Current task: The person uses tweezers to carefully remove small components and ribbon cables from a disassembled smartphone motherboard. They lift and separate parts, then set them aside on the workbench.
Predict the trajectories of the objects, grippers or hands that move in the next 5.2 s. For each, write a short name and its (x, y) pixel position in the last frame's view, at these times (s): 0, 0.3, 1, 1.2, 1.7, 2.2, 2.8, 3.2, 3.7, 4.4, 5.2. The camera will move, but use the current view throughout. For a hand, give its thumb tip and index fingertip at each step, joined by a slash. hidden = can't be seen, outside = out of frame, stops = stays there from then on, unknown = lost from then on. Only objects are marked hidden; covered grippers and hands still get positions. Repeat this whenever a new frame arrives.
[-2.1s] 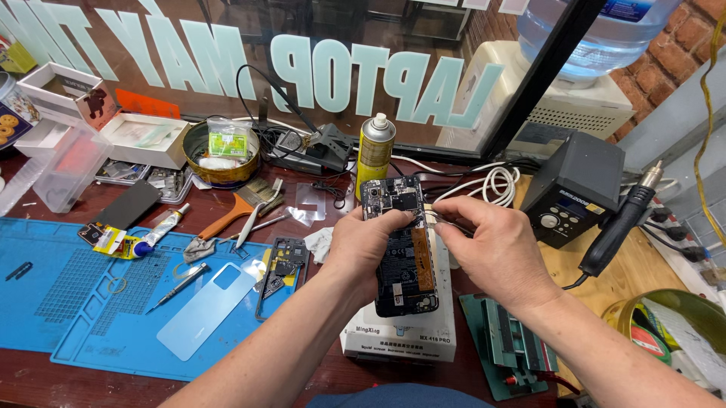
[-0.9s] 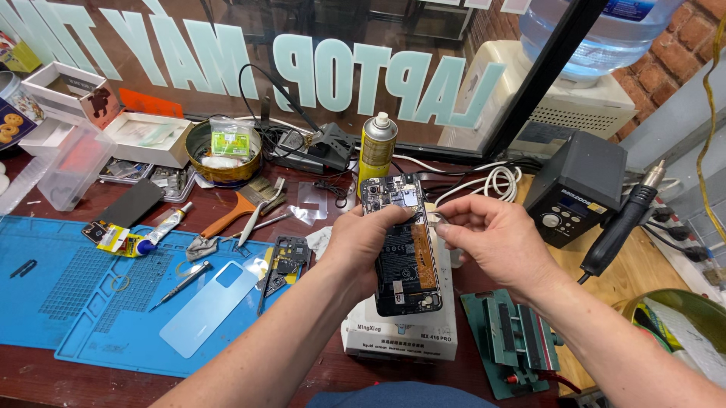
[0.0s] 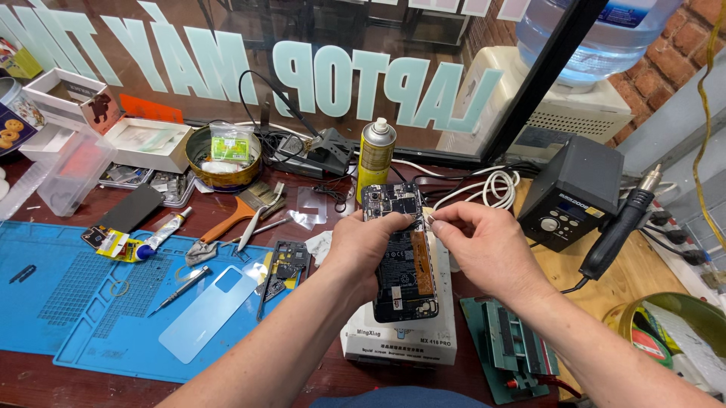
opened smartphone with exposed motherboard: (400, 252) (393, 253) (392, 249) (391, 248) (387, 252) (392, 257) (413, 245) (416, 246) (415, 250) (428, 240) (410, 251)
small thin metal pry blade: (429, 220) (430, 226) (433, 223) (429, 230) (427, 227) (432, 228) (484, 175) (474, 183) (489, 224) (495, 226) (487, 217)
left hand: (408, 216)/(404, 214) (413, 227)/(408, 218) (416, 220)/(410, 213) (413, 227)/(398, 211) (412, 222)/(406, 215) (412, 225)/(409, 225) (432, 227)/(427, 205) (426, 219)/(429, 202) (419, 218)/(426, 206) (430, 230)/(434, 207) (418, 212)/(437, 203)
right hand: (437, 225)/(431, 218) (437, 230)/(437, 225) (441, 227)/(433, 220) (442, 233)/(429, 223) (437, 232)/(436, 222) (441, 236)/(440, 227) (493, 180)/(481, 169) (472, 192)/(465, 174) (469, 190)/(455, 176) (472, 193)/(463, 174) (471, 186)/(456, 172)

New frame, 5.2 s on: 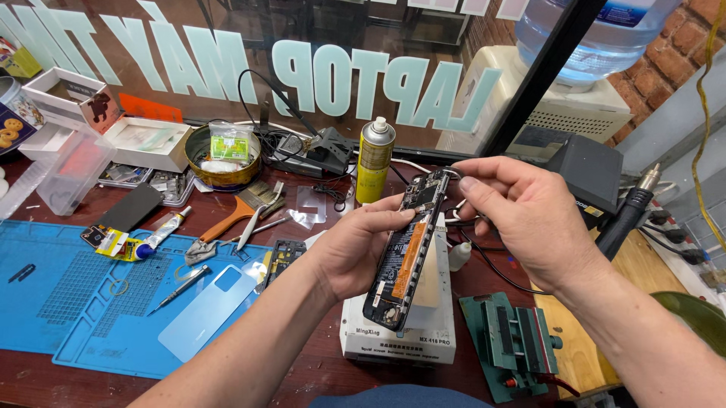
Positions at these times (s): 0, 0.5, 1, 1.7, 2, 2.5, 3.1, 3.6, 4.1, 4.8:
opened smartphone with exposed motherboard: (406, 249) (400, 252) (401, 255) (400, 255) (393, 257) (396, 255) (396, 238) (413, 233) (409, 235) (265, 241)
small thin metal pry blade: (482, 215) (451, 202) (454, 206) (461, 212) (468, 204) (452, 214) (458, 208) (415, 205) (452, 187) (393, 248)
left hand: (414, 211)/(433, 202) (408, 218)/(421, 197) (412, 220)/(425, 203) (413, 222)/(422, 196) (405, 225)/(415, 204) (414, 225)/(419, 205) (401, 223)/(408, 194) (395, 208)/(408, 198) (394, 203)/(412, 199) (251, 214)/(264, 212)
right hand: (466, 184)/(451, 172) (457, 207)/(454, 198) (466, 213)/(462, 201) (465, 221)/(461, 211) (469, 219)/(463, 202) (457, 218)/(456, 214) (466, 203)/(461, 201) (428, 214)/(426, 201) (458, 199)/(454, 191) (409, 214)/(408, 206)

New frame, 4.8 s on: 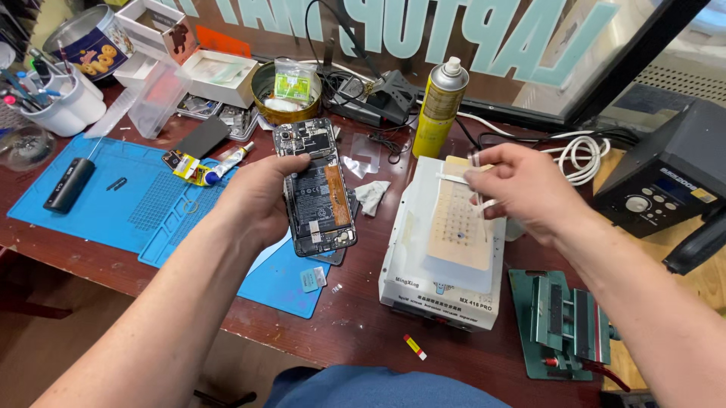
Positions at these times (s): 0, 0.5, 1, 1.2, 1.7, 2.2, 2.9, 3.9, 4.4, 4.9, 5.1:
opened smartphone with exposed motherboard: (315, 187) (337, 187) (389, 171) (398, 170) (418, 172) (428, 179) (427, 180) (427, 188) (428, 184) (433, 183) (436, 185)
small thin metal pry blade: (481, 198) (415, 255) (346, 245) stops
long flat metal pry tool: (456, 179) (456, 179) (456, 179) (456, 179) (492, 173) (504, 150) (531, 97) (496, 118) (499, 114) (507, 113) (507, 112)
left hand: (304, 158)/(316, 158) (333, 158)/(342, 151) (385, 144)/(395, 136) (395, 144)/(403, 135) (408, 144)/(420, 135) (416, 151)/(430, 143) (416, 150)/(435, 142) (414, 157)/(437, 146) (417, 156)/(440, 143) (420, 155)/(442, 145) (423, 155)/(444, 145)
right hand: (469, 176)/(468, 168) (415, 232)/(418, 230) (467, 169)/(471, 165) (516, 162)/(514, 151) (497, 189)/(494, 174) (483, 199)/(481, 189) (533, 112)/(520, 122) (481, 137)/(470, 144) (477, 142)/(465, 147) (483, 142)/(472, 144) (485, 140)/(472, 143)

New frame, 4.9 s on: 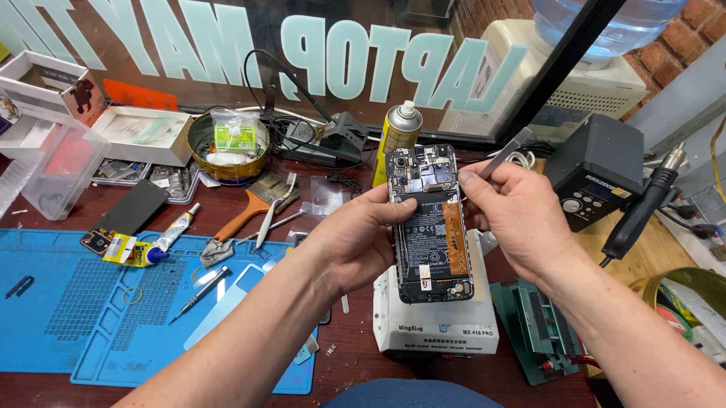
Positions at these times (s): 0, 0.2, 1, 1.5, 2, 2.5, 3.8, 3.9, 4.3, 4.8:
opened smartphone with exposed motherboard: (429, 223) (433, 225) (437, 228) (435, 226) (435, 226) (436, 227) (426, 230) (419, 231) (413, 230) (410, 228)
long flat metal pry tool: (501, 158) (501, 156) (502, 158) (503, 159) (504, 158) (500, 167) (469, 200) (495, 180) (503, 188) (449, 190)
left hand: (412, 198)/(429, 185) (416, 199)/(432, 184) (416, 199)/(431, 188) (415, 200)/(432, 189) (416, 200)/(433, 187) (415, 199)/(431, 188) (408, 206)/(420, 194) (402, 204)/(408, 195) (394, 201)/(407, 193) (391, 197)/(406, 195)
right hand: (465, 176)/(453, 178) (467, 175)/(454, 178) (469, 175)/(455, 179) (469, 177)/(456, 179) (470, 176)/(454, 176) (474, 173)/(461, 174) (459, 198)/(447, 193) (478, 174)/(462, 180) (489, 168)/(477, 171) (453, 200)/(444, 177)

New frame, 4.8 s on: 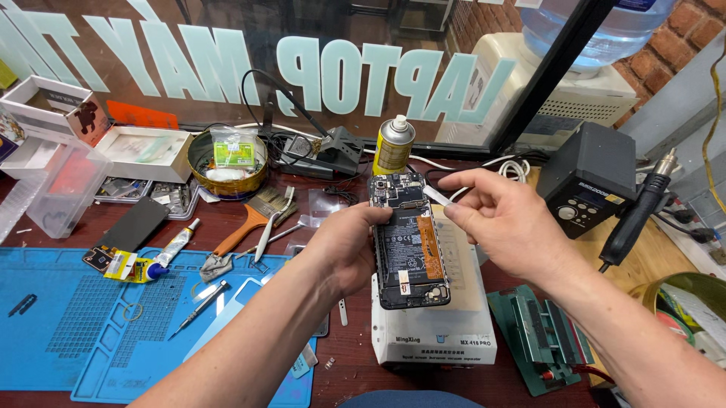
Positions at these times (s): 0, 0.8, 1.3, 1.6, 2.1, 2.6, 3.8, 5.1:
long flat metal pry tool: (445, 202) (426, 219) (426, 220) (426, 221) (416, 219) (418, 219) (425, 220) (428, 222)
left hand: (388, 210)/(403, 207) (394, 211)/(408, 206) (398, 211)/(410, 209) (398, 214)/(412, 210) (398, 204)/(406, 205) (402, 208)/(411, 205) (408, 212)/(417, 209) (408, 217)/(422, 209)
right hand: (449, 211)/(439, 189) (435, 225)/(427, 216) (434, 226)/(429, 216) (432, 228)/(434, 219) (422, 226)/(430, 226) (424, 226)/(430, 225) (429, 229)/(435, 227) (432, 229)/(440, 226)

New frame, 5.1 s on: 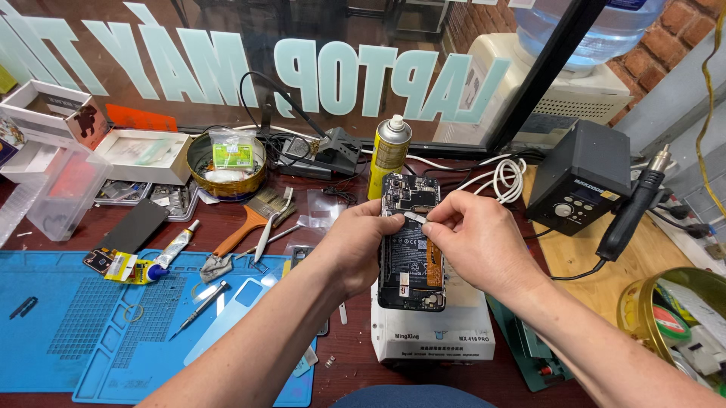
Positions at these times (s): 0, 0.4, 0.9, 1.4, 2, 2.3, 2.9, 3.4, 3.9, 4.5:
opened smartphone with exposed motherboard: (411, 243) (413, 245) (410, 246) (405, 244) (408, 249) (409, 250) (403, 253) (403, 258) (409, 258) (402, 258)
long flat metal pry tool: (422, 220) (423, 222) (423, 225) (492, 191) (518, 149) (491, 150) (461, 166) (465, 163) (463, 166) (456, 181)
left hand: (403, 215)/(416, 207) (406, 217)/(416, 209) (402, 219)/(409, 210) (401, 214)/(410, 207) (412, 220)/(418, 212) (416, 221)/(422, 214) (412, 225)/(414, 220) (416, 228)/(419, 225) (413, 219)/(424, 224) (408, 213)/(416, 226)
right hand: (426, 228)/(434, 224) (428, 230)/(435, 228) (428, 231)/(438, 230) (494, 177)/(480, 167) (504, 147)/(492, 155) (470, 156)/(466, 155) (439, 182)/(441, 179) (443, 180)/(441, 182) (438, 183)/(431, 182) (434, 200)/(431, 196)

